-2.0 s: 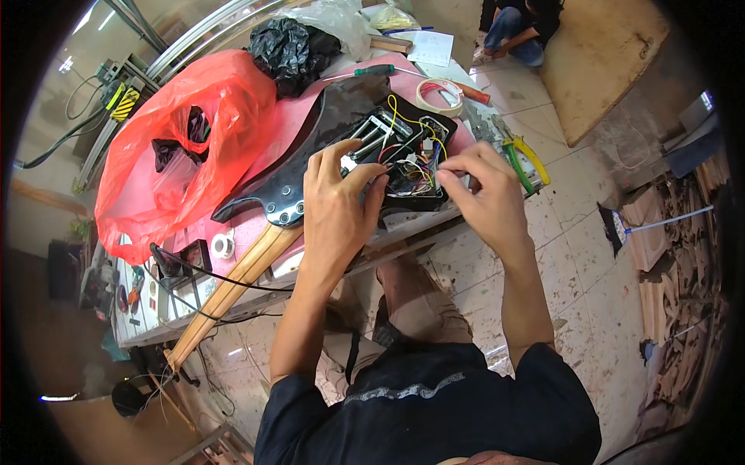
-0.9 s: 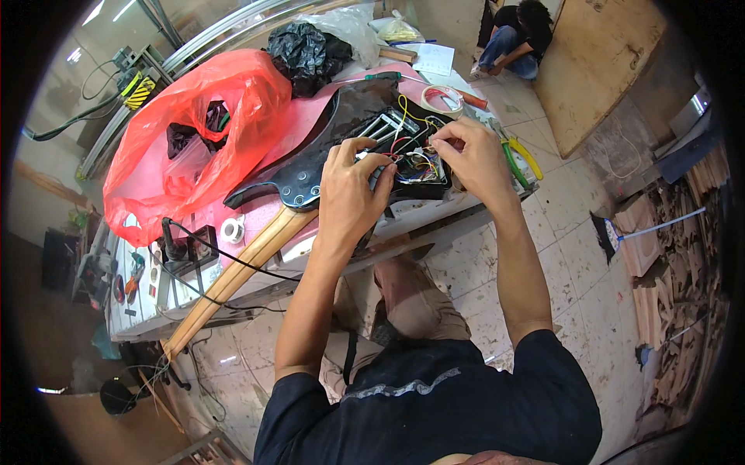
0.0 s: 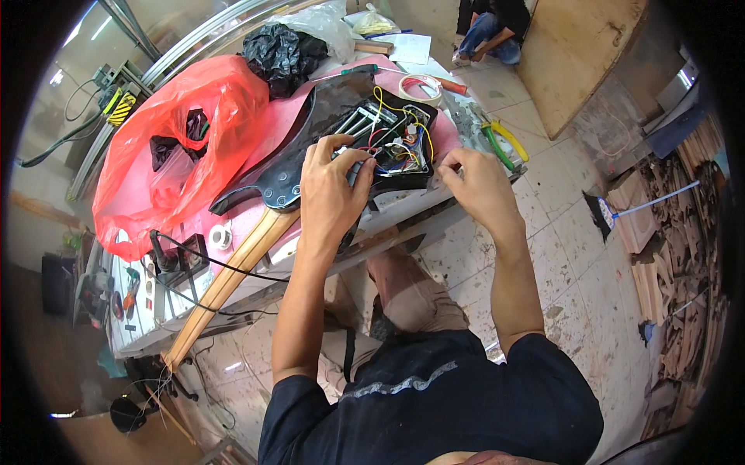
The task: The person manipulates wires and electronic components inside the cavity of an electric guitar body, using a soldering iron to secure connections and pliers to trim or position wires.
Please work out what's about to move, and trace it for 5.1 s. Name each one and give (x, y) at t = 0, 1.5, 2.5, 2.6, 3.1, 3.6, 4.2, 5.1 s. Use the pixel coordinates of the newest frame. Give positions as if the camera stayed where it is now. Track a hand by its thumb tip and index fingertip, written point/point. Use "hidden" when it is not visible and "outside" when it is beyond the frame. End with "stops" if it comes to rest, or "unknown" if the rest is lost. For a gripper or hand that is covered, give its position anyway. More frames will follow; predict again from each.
thin white wire: (381, 155) (389, 170) (389, 171) (389, 171) (389, 172) (391, 173) (389, 171) (374, 148)
left hand: (368, 163)/(365, 156) (373, 179)/(375, 165) (374, 180)/(375, 168) (373, 179)/(374, 167) (373, 179)/(374, 167) (372, 181)/(376, 169) (370, 180)/(376, 165) (356, 165)/(355, 150)
right hand: (444, 169)/(450, 168) (414, 150)/(420, 148) (419, 138)/(419, 131) (418, 133)/(419, 128) (422, 123)/(424, 120) (418, 149)/(423, 144) (412, 146)/(418, 144) (390, 144)/(389, 136)

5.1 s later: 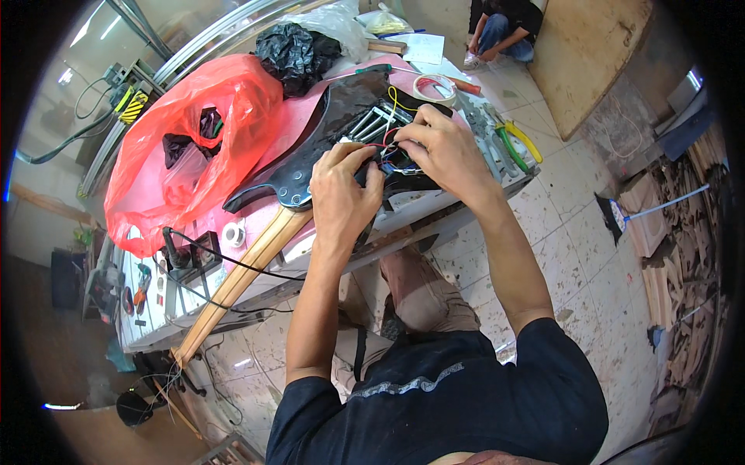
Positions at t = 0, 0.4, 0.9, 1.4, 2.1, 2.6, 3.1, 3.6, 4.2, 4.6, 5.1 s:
thin white wire: (389, 148) (393, 146) (394, 148) (406, 166) (395, 160) (396, 163) (399, 165) (399, 164) (403, 146) (418, 154) (417, 158)
left hand: (371, 165)/(371, 149) (372, 168)/(373, 152) (376, 171)/(379, 151) (392, 174)/(393, 162) (384, 168)/(380, 158) (384, 170)/(381, 161) (386, 173)/(384, 163) (386, 172)/(383, 162) (397, 150)/(388, 146) (410, 161)/(407, 150) (403, 167)/(396, 156)
right hand: (405, 144)/(405, 136) (413, 136)/(418, 134) (414, 135)/(416, 132) (451, 130)/(452, 127) (452, 186)/(453, 179) (456, 195)/(458, 187) (449, 208)/(453, 200) (448, 146)/(445, 141) (430, 139)/(433, 139) (424, 143)/(425, 144) (434, 146)/(439, 145)

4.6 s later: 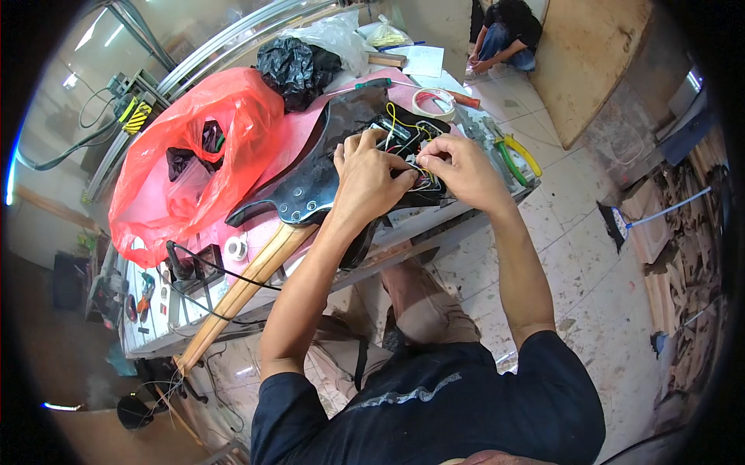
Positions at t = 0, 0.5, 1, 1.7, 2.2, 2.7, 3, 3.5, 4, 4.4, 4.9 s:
grey metal wire stripper: (480, 136) (480, 136) (480, 136) (494, 153) (495, 158) (470, 209) stops
yellow and green handled pliers: (511, 150) (511, 150) (511, 150) (511, 150) (511, 150) (510, 146) (501, 146) (505, 143) (456, 151) (438, 148) (436, 148)
left hand: (409, 177)/(406, 166) (402, 184)/(395, 172) (401, 178)/(394, 166) (404, 181)/(397, 171) (395, 171)/(389, 160) (395, 176)/(391, 164) (393, 161)/(392, 149) (401, 148)/(395, 141) (395, 142)/(391, 136) stops
right hand: (423, 159)/(424, 160) (432, 162)/(437, 161) (482, 153)/(490, 135) (488, 174)/(499, 159) (491, 183)/(502, 160) (474, 163)/(491, 140) (489, 154)/(502, 136) (505, 153)/(505, 129) (471, 153)/(456, 132) (458, 144)/(446, 130) (455, 145)/(445, 131)

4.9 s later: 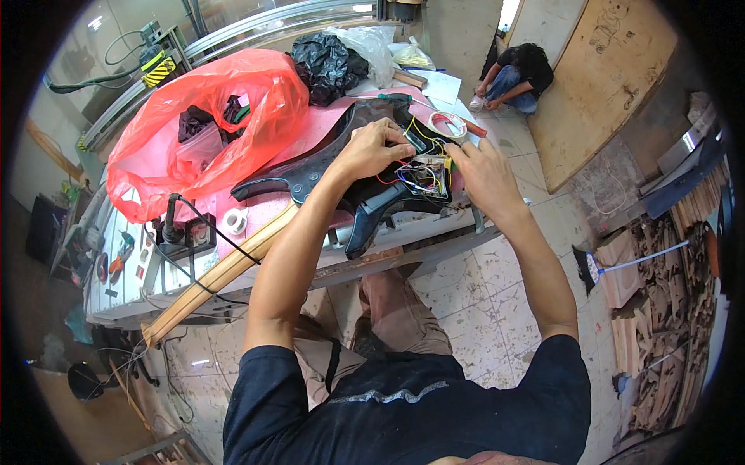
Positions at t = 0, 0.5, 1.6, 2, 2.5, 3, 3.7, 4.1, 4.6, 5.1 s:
grey metal wire stripper: (477, 216) (477, 216) (477, 216) (477, 216) (477, 216) (497, 186) (467, 176) (462, 178) (460, 173) (456, 177)
yellow and green handled pliers: (446, 164) (444, 164) (506, 164) (498, 174) stops
left hand: (412, 152)/(409, 147) (411, 152)/(407, 147) (412, 135)/(406, 137) (458, 161)/(455, 155) (435, 125)/(425, 118) (399, 175)/(401, 167) (405, 190)/(411, 177) stops
right hand: (463, 164)/(456, 150) (462, 163)/(457, 152) (500, 172)/(511, 162) (491, 181)/(501, 164) (463, 211)/(482, 188) (493, 196)/(497, 171) (503, 187)/(487, 156) (501, 190)/(482, 159) (501, 184)/(481, 152) (495, 184)/(471, 152)

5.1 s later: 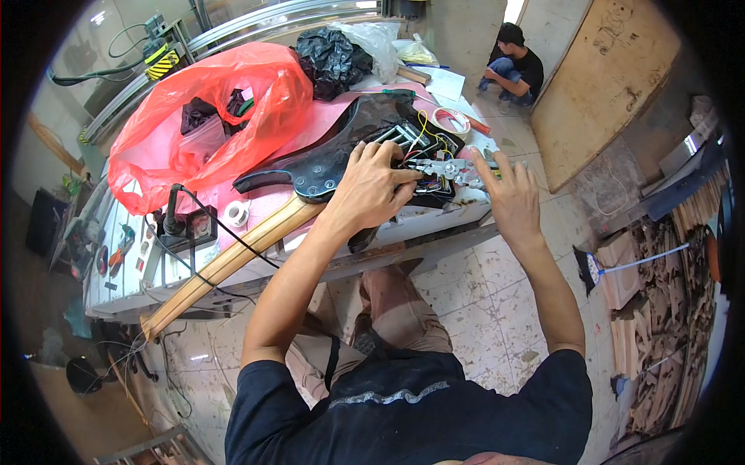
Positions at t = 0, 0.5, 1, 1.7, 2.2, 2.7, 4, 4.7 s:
left hand: (411, 188)/(418, 175) (410, 188)/(418, 175) (410, 188)/(417, 176) (408, 189)/(415, 177) (409, 189)/(414, 177) (412, 187)/(416, 176) (417, 168)/(410, 144) (412, 167)/(406, 132)
right hand: (498, 180)/(475, 148) (493, 178)/(473, 147) (494, 180)/(472, 148) (487, 161)/(464, 135) (484, 161)/(470, 138) (483, 163)/(482, 156) (488, 177)/(484, 163) (501, 171)/(489, 153)

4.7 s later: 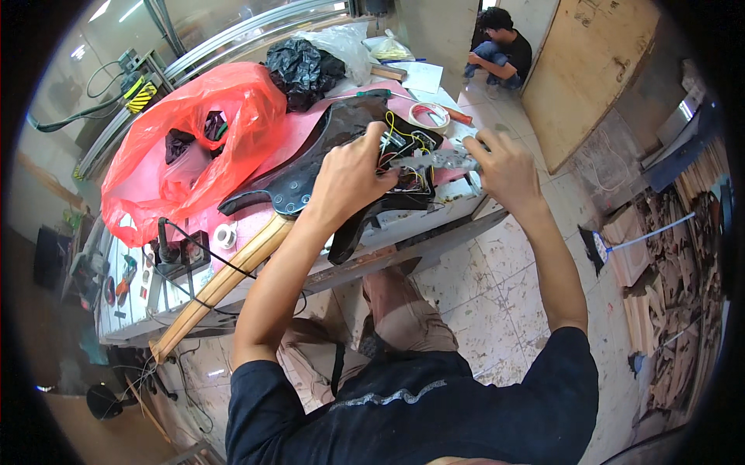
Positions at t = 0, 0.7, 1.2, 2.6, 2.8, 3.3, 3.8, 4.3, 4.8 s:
grey metal wire stripper: (451, 159) (475, 177) (459, 180) (453, 183) (449, 173) (475, 165) (481, 149) (463, 154) (472, 164)
thin white wire: (399, 171) (405, 170) (414, 168) (410, 167) (412, 165) (417, 170) (392, 167) (395, 178) (404, 166)
left hand: (389, 169)/(378, 135) (396, 175)/(394, 164) (409, 174)/(403, 166) (407, 170)/(397, 165) (407, 169)/(400, 166) (407, 170)/(398, 170) (379, 169)/(383, 158) (381, 181)/(385, 173) (389, 173)/(386, 165)
right hand: (485, 162)/(470, 145) (493, 185)/(492, 177) (474, 194)/(484, 193) (473, 198)/(482, 190) (482, 189)/(486, 184) (490, 175)/(494, 165) (489, 164)/(500, 159) (462, 162)/(476, 156) (418, 162)/(423, 157)

